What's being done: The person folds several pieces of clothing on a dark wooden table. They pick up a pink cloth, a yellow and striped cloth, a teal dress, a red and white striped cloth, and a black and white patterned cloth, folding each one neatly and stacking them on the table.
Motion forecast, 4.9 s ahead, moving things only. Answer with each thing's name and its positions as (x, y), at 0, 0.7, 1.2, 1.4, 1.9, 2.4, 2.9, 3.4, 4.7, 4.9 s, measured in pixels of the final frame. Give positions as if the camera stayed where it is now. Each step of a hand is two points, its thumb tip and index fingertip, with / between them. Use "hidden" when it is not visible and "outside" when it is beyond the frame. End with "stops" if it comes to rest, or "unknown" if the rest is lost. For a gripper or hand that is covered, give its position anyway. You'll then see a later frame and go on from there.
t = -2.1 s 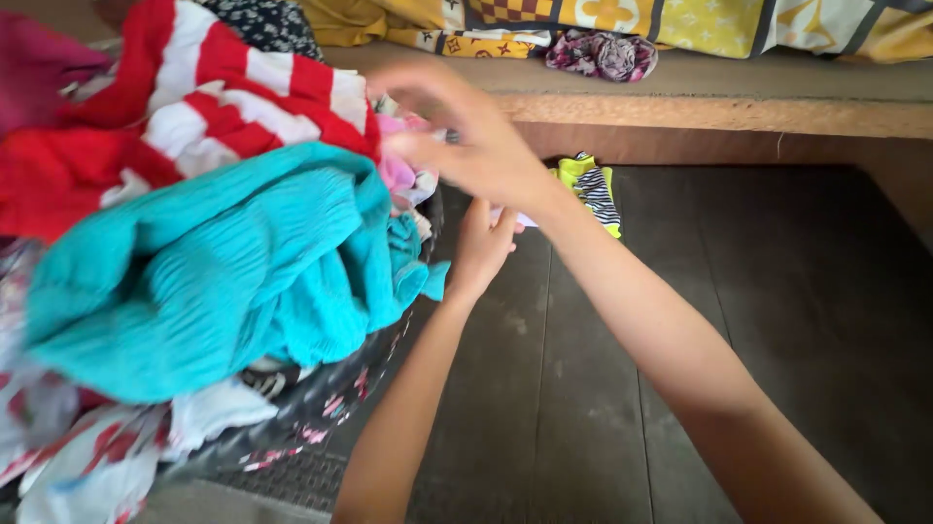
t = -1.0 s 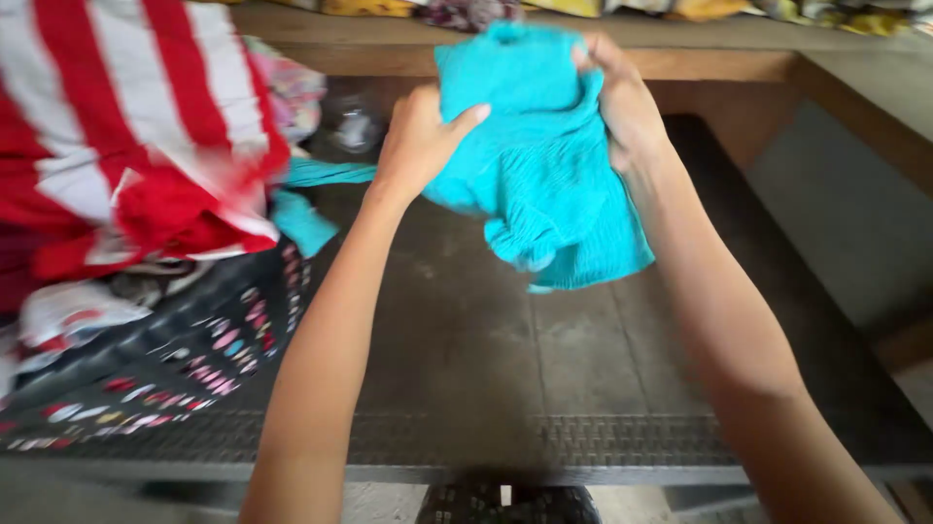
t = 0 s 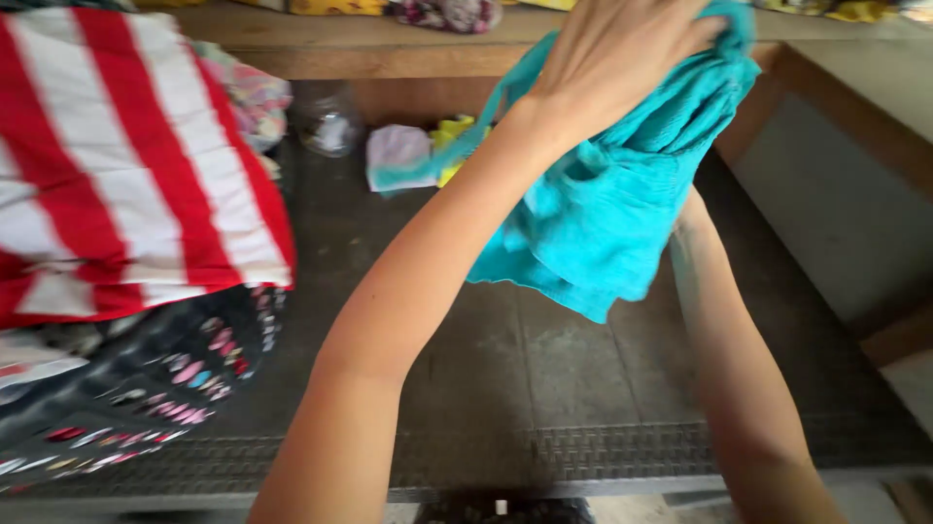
teal dress: (612, 189) (677, 259) (649, 162) (660, 172) (601, 318) (585, 274) (630, 207) (628, 88) (551, 270) (548, 288)
right hand: (623, 168)/(614, 148) (742, 145)/(731, 127) (843, 119)/(844, 99) (792, 122)/(803, 111) (674, 294)/(666, 279) (665, 238)/(667, 224) (744, 181)/(787, 173) (787, 76)/(798, 50) (737, 350)/(720, 327) (747, 381)/(738, 361)

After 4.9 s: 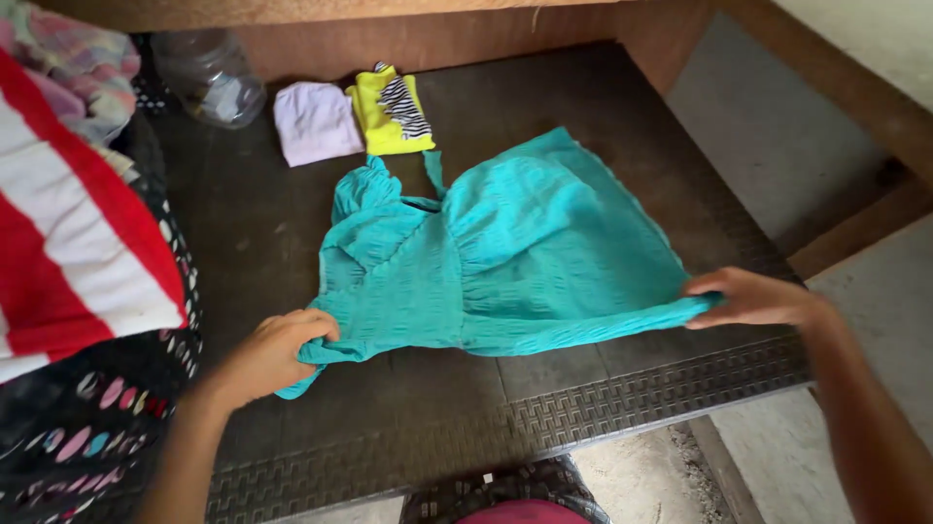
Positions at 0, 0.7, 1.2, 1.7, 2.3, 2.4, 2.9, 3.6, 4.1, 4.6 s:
teal dress: (488, 262) (541, 148) (503, 246) (489, 245) (497, 244) (502, 246) (506, 255) (481, 212) (491, 250) (507, 228)
left hand: (312, 366)/(331, 342) (197, 62)/(181, 4) (335, 154)/(319, 119) (444, 311)/(430, 289) (407, 267)/(404, 235) (419, 278)/(420, 239) (399, 273)/(384, 216) (470, 282)/(497, 273) (488, 325)/(506, 325) (480, 238)/(511, 238)
right hand: (684, 326)/(675, 307) (851, 34)/(861, 25) (645, 86)/(656, 67) (533, 346)/(519, 311) (512, 308)/(513, 289) (470, 317)/(472, 313) (395, 356)/(397, 323) (503, 222)/(506, 234) (596, 244)/(577, 218) (630, 186)/(646, 210)

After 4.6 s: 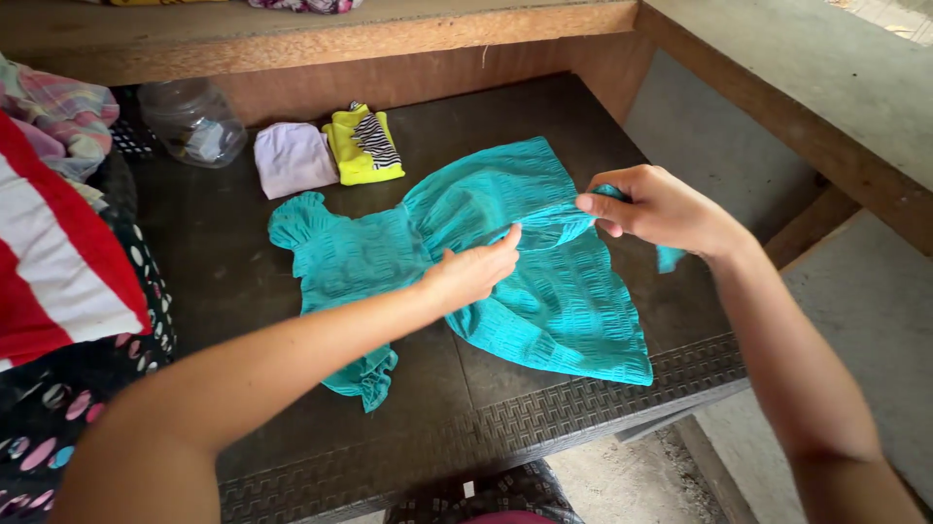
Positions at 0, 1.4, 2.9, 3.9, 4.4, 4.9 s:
teal dress: (474, 247) (466, 262) (456, 272) (450, 252) (452, 274) (477, 254)
left hand: (451, 258)/(481, 257) (445, 318)/(449, 289) (278, 387)/(291, 353) (307, 319)/(294, 306) (317, 322)/(307, 292) (305, 334)/(334, 311)
right hand: (580, 203)/(599, 224) (559, 270)/(560, 266) (636, 331)/(621, 320) (577, 296)/(566, 276) (455, 260)/(441, 246) (417, 294)/(398, 293)

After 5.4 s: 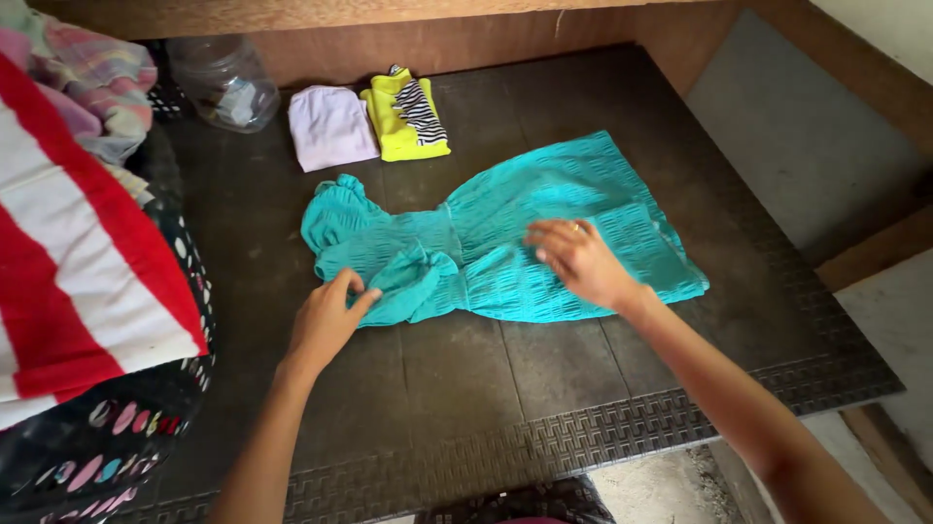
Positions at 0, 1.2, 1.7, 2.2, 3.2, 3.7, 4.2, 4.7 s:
teal dress: (503, 240) (498, 251) (513, 257) (504, 264) (520, 280) (531, 269) (544, 279) (504, 285)
left hand: (375, 293)/(359, 294) (374, 313)/(368, 287) (405, 319)/(417, 288) (325, 218)/(311, 204) (347, 315)/(369, 292) (368, 263)/(374, 259) (376, 292)/(354, 272) (436, 332)/(419, 275)
right hand: (535, 262)/(523, 240) (593, 233)/(608, 222) (616, 321)/(608, 302) (586, 188)/(570, 186) (661, 296)/(636, 271) (472, 311)/(458, 283) (477, 296)/(474, 291) (497, 272)/(491, 253)

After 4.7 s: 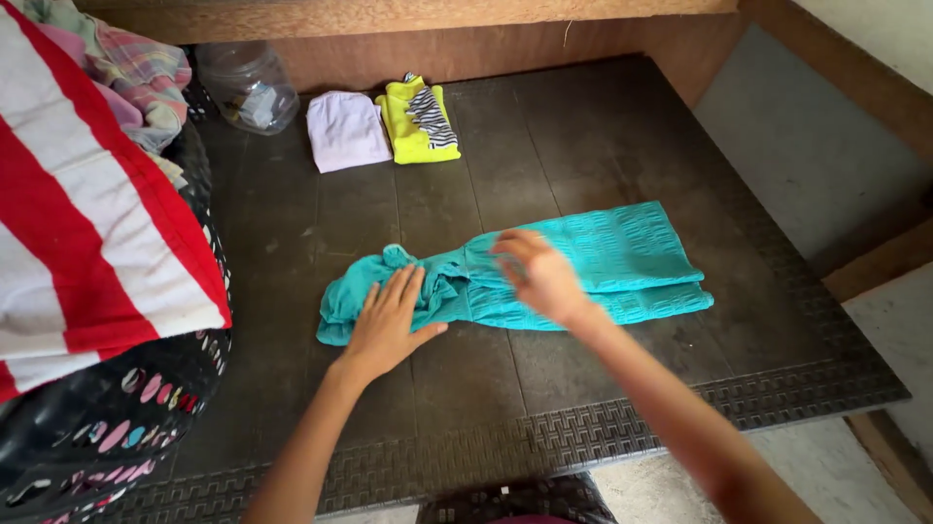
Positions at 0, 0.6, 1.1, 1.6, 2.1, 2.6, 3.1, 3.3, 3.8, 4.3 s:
teal dress: (503, 279) (549, 270) (587, 263) (575, 266) (605, 257) (589, 265) (588, 269) (586, 274) (528, 191) (517, 165)
yellow cloth with zebra stripes: (418, 121) (418, 121) (418, 121) (418, 121) (418, 121) (418, 121) (418, 121) (418, 121) (418, 121) (420, 102)
left hand: (436, 326)/(419, 270) (470, 281)/(467, 280) (505, 331)/(520, 325) (475, 272)/(474, 282) (564, 238)/(557, 240) (625, 272)/(626, 229) (551, 252)/(535, 264) (557, 253)/(557, 263) (462, 166)/(459, 166) (432, 159)/(445, 120)
right hand: (496, 266)/(490, 248) (480, 307)/(495, 263) (515, 272)/(511, 255) (496, 345)/(534, 271) (611, 272)/(602, 264) (661, 261)/(661, 279) (629, 251)/(648, 259) (620, 254)/(622, 255) (564, 169)/(556, 158) (542, 141)/(539, 139)

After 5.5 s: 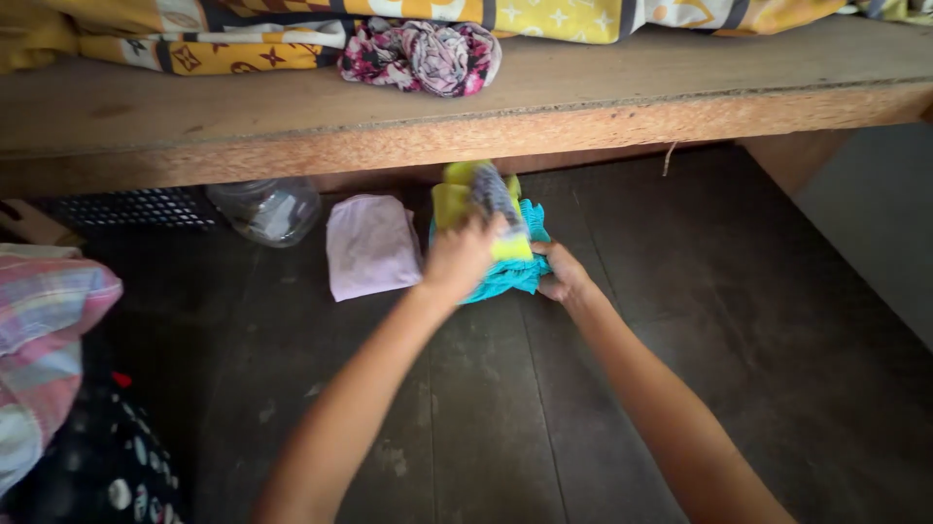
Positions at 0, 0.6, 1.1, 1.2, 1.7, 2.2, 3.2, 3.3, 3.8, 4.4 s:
teal dress: (503, 269) (508, 205) (501, 224) stops
yellow cloth with zebra stripes: (481, 208) (462, 208) (465, 221) (463, 219) (457, 316) stops
red and white striped garment: outside outside outside outside outside outside outside outside (716, 514) (646, 440)
left hand: (484, 240)/(490, 217) (487, 259)/(489, 239) (481, 251)/(464, 216) (471, 254)/(454, 218) (340, 340)/(338, 311) (370, 424)/(370, 388) (590, 521)/(604, 456) outside/(629, 478) (470, 499)/(465, 465) (471, 387)/(465, 371)
right hand: (524, 242)/(510, 232) (501, 216)/(513, 211) (495, 246)/(491, 211) (496, 248)/(491, 223) (48, 490)/(117, 436) outside outside outside/(683, 522) outside outside

